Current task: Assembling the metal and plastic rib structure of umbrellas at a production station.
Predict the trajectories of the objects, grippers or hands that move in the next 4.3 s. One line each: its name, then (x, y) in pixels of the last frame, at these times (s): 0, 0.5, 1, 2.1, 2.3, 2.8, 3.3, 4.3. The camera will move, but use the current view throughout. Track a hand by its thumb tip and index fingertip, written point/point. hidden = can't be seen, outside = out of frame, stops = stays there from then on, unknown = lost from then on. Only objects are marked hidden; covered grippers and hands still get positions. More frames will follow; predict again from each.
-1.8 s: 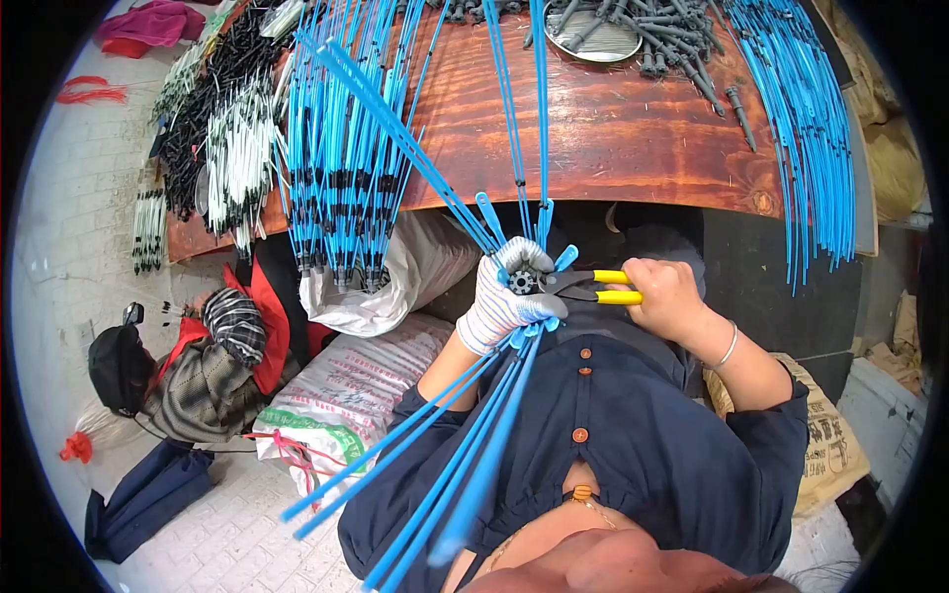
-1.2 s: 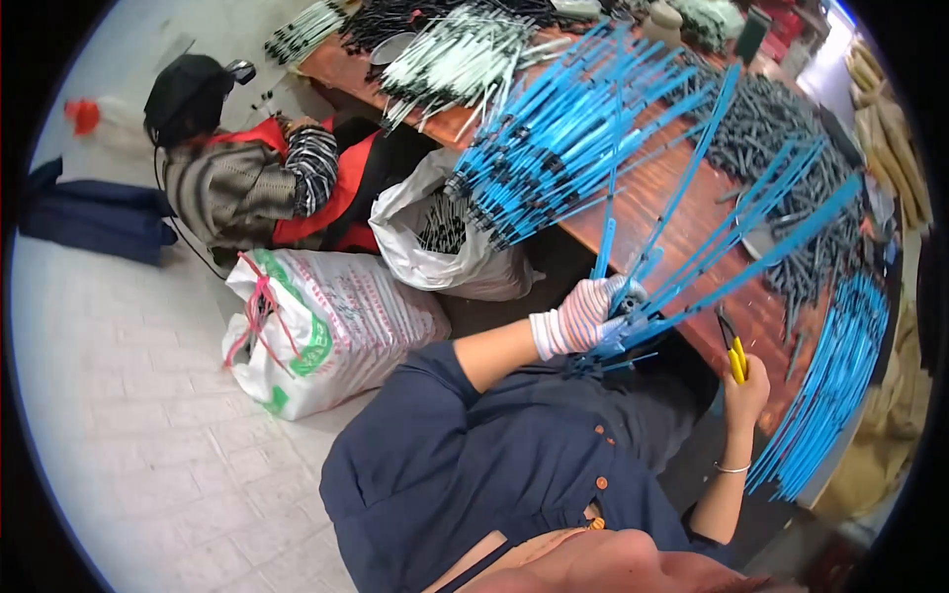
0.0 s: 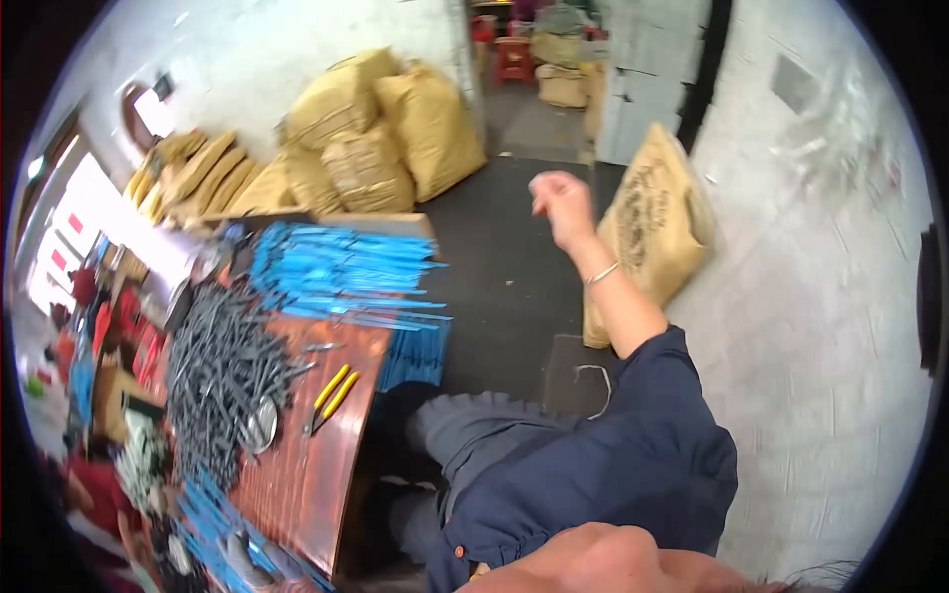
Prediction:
large bundle of assembled blue umbrella frames: (234, 537) (234, 537) (234, 537) (234, 537) (234, 537) (234, 537) (234, 537) outside
white plastic tying strip: hidden (815, 149) (534, 157) (270, 479) (241, 546) outside (275, 580) (355, 579)
left hand: (259, 541)/(227, 533) (340, 494)/(314, 473) (394, 447)/(335, 413) (300, 542)/(244, 529) (376, 562)/(322, 499) unknown
right hand: (537, 182)/(535, 186) (795, 155)/(789, 152) (407, 351)/(414, 356) (274, 432)/(295, 427) (234, 533)/(259, 529) (228, 495)/(237, 490) (300, 506)/(304, 505) (335, 547)/(336, 551)

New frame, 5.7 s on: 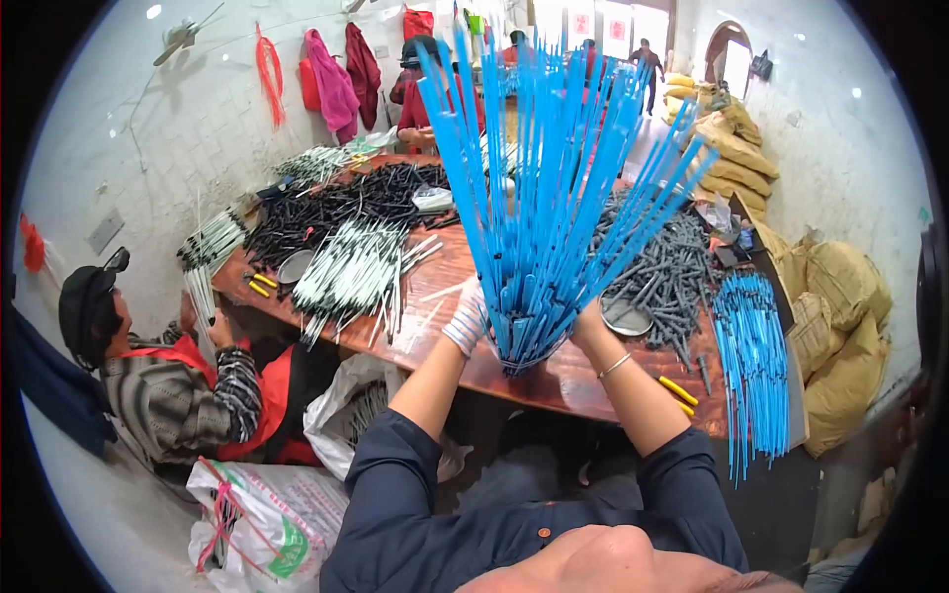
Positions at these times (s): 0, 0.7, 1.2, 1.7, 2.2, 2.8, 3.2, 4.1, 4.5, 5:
large bundle of assembled blue umbrella frames: (541, 222) (677, 394) (651, 493) (649, 483) (649, 497) (615, 501) (603, 484) (611, 468) (607, 469) (610, 457)
white plastic tying strip: (526, 360) (543, 428) (548, 497) (548, 496) (570, 497) (546, 530) (550, 511) (571, 486) (573, 489) (572, 481)
left hand: (496, 267)/(514, 265) (564, 378)/(573, 379) (558, 467)/(560, 463) (569, 473)/(570, 475) (579, 487)/(585, 485) (572, 524)/(578, 518) (574, 499)/(576, 489) (576, 478)/(570, 479) (572, 473)/(564, 473) (577, 441)/(572, 443)
right hand: (565, 276)/(551, 273) (562, 378)/(545, 379) (556, 447)/(567, 413) (552, 466)/(544, 431) (654, 499)/(636, 496) (616, 520)/(618, 515) (593, 499)/(592, 496) (576, 461)/(570, 465) (582, 460)/(582, 461) (581, 505)/(580, 508)

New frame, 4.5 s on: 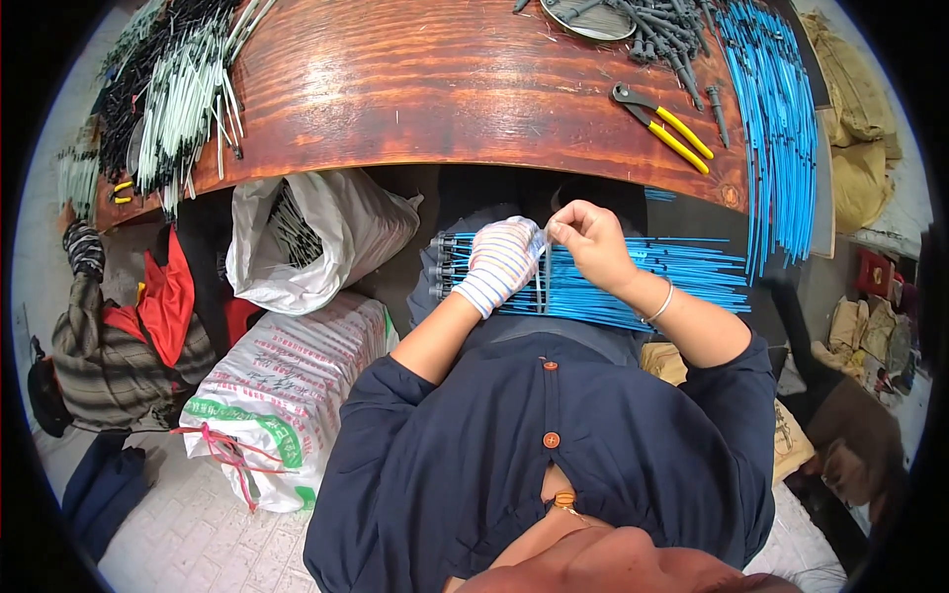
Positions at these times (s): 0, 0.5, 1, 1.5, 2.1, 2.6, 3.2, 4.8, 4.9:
large bundle of assembled blue umbrella frames: (590, 279) (595, 280) (595, 280) (595, 280) (588, 287) (621, 266) (600, 254) (615, 243) (622, 242)
white plastic tying strip: (544, 270) (541, 264) (542, 268) (558, 253) (547, 246) (542, 252) (541, 252) (541, 264) (540, 264)
left hand: (540, 243)/(529, 242) (538, 200)/(532, 200) (557, 226)/(554, 217) (559, 290)/(563, 277) (526, 262)/(528, 252) (551, 245)/(558, 237) (539, 250)/(543, 236) (528, 246)/(534, 240) (528, 244)/(534, 238)
right hand: (551, 230)/(551, 232) (558, 304)/(557, 310) (549, 255)/(549, 259) (559, 230)/(559, 232) (550, 211)/(552, 214) (562, 256)/(566, 255) (534, 295)/(542, 295) (566, 250)/(569, 253) (565, 252)/(569, 256)

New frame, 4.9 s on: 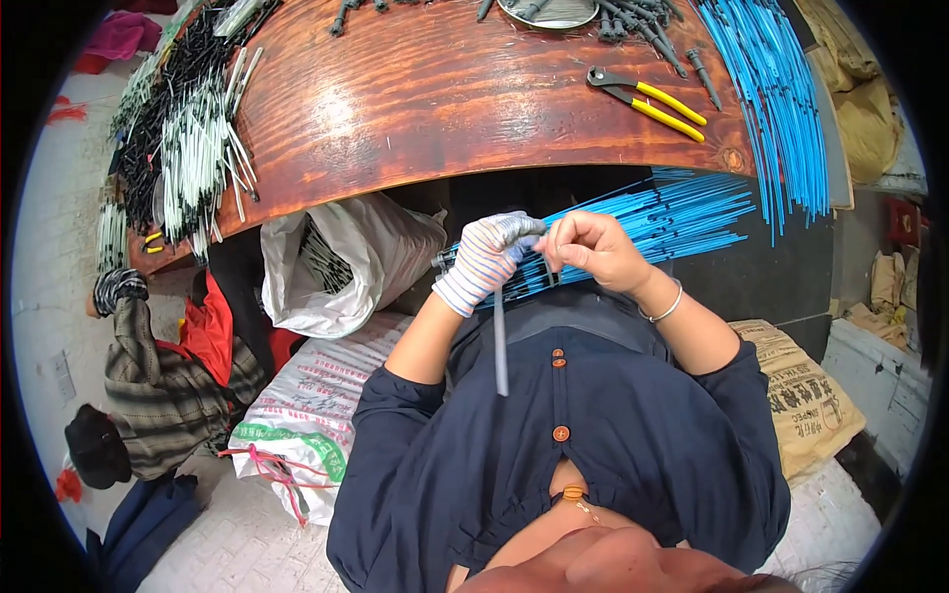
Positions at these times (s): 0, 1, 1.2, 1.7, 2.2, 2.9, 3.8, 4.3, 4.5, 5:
large bundle of assembled blue umbrella frames: (623, 227) (615, 238) (600, 229) (601, 230) (616, 223) (622, 216) (599, 227) (589, 238) (617, 263) (733, 323)
white plastic tying strip: (546, 261) (555, 263) (557, 264) (547, 263) (545, 254) (532, 249) (545, 245) (543, 255) (551, 266) (724, 277)
left hand: (535, 243)/(540, 236) (557, 256)/(556, 251) (546, 242)/(549, 238) (542, 254)/(545, 239) (541, 254)/(539, 237) (534, 236)/(540, 223) (534, 298)/(548, 290) (525, 324)/(532, 307) (481, 298)/(475, 267) (569, 169)/(586, 96)
right hand: (563, 246)/(569, 249) (557, 208)/(554, 209) (570, 275)/(574, 269) (555, 286)/(558, 282) (551, 245)/(550, 240) (548, 230)/(546, 225) (557, 202)/(559, 200) (620, 263)/(601, 214) (634, 290)/(631, 256) (728, 336)/(747, 322)

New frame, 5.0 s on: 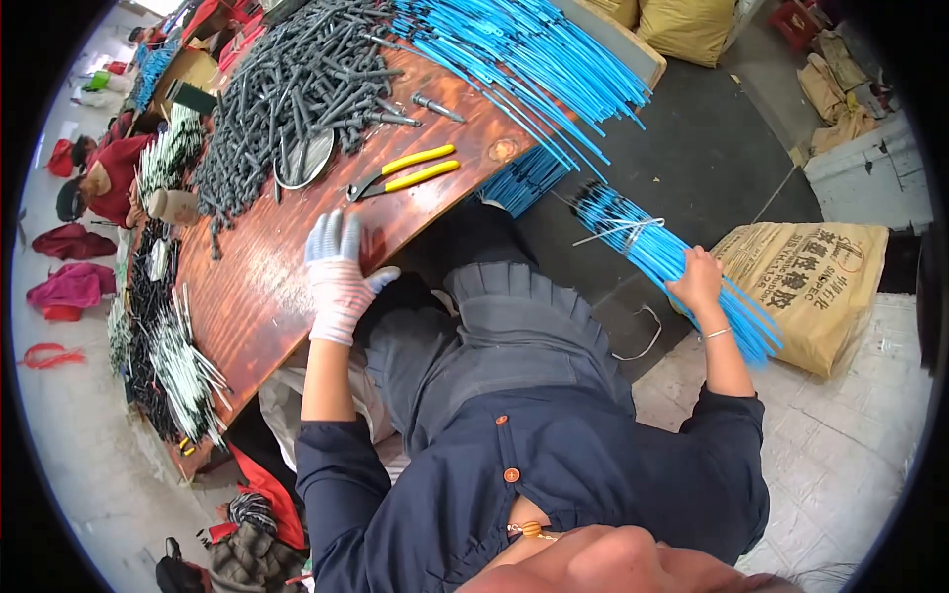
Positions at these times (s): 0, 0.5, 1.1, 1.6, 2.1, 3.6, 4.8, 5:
large bundle of assembled blue umbrella frames: (670, 267) (590, 183) hidden hidden hidden hidden hidden hidden
handful of loose blue umbrella ribs: hidden hidden hidden hidden hidden (327, 138) (317, 217) (311, 233)
left hand: (387, 269)/(350, 215) (402, 264)/(381, 205) (400, 259)/(380, 204) (396, 255)/(363, 218) (301, 305)/(296, 292) (304, 276)/(288, 259) (240, 261)/(255, 243) (227, 249)/(249, 229)
right hand: (672, 283)/(682, 256) (567, 188)/(561, 167) (578, 292)/(580, 281) (598, 273)/(599, 264) (551, 263)/(554, 255) (454, 193)/(463, 219) (443, 267)/(454, 276) (445, 275)/(456, 282)

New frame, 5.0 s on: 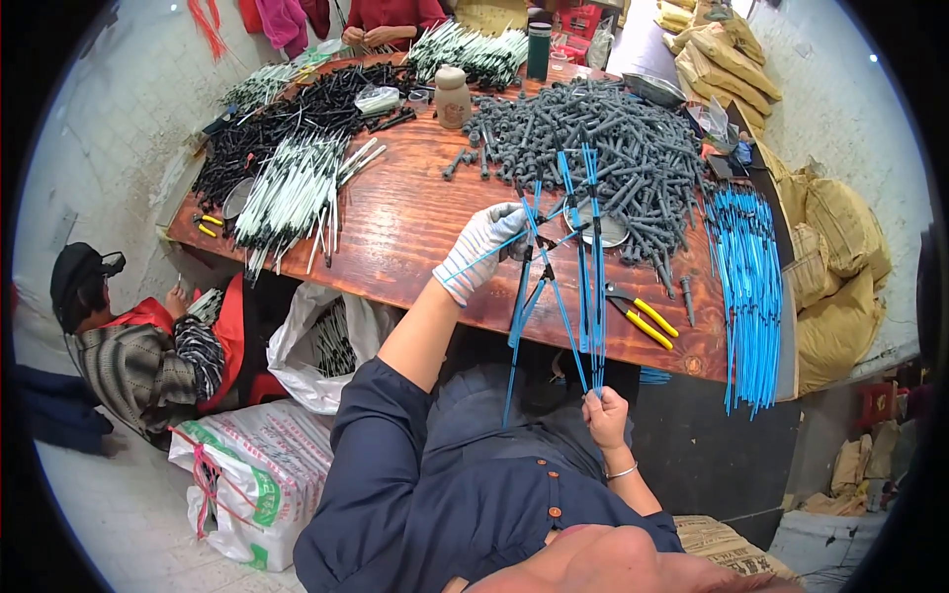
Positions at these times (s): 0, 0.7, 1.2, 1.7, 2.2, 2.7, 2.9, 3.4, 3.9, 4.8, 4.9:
handful of loose blue umbrella ribs: (564, 274) (596, 266) (619, 268) (558, 279) (512, 293) (527, 286) (536, 265) (552, 287) (520, 304) (527, 306) (515, 329)
left hand: (516, 207)/(533, 213) (527, 208)/(548, 230) (529, 207)/(529, 209) (517, 223)/(516, 224) (509, 221)/(502, 227) (504, 229)/(500, 235) (474, 209)/(476, 216) (476, 210)/(488, 201) (482, 219)/(488, 216) (501, 312)/(502, 298) (479, 333)/(483, 320)
right hand: (589, 391)/(587, 401) (601, 381)/(597, 391) (608, 381)/(605, 393) (588, 380)/(591, 386) (589, 387)/(594, 389) (587, 389)/(590, 390) (594, 386)/(589, 398) (609, 410)/(599, 431) (566, 414)/(563, 429) (650, 342)/(650, 336) (691, 312)/(691, 312)

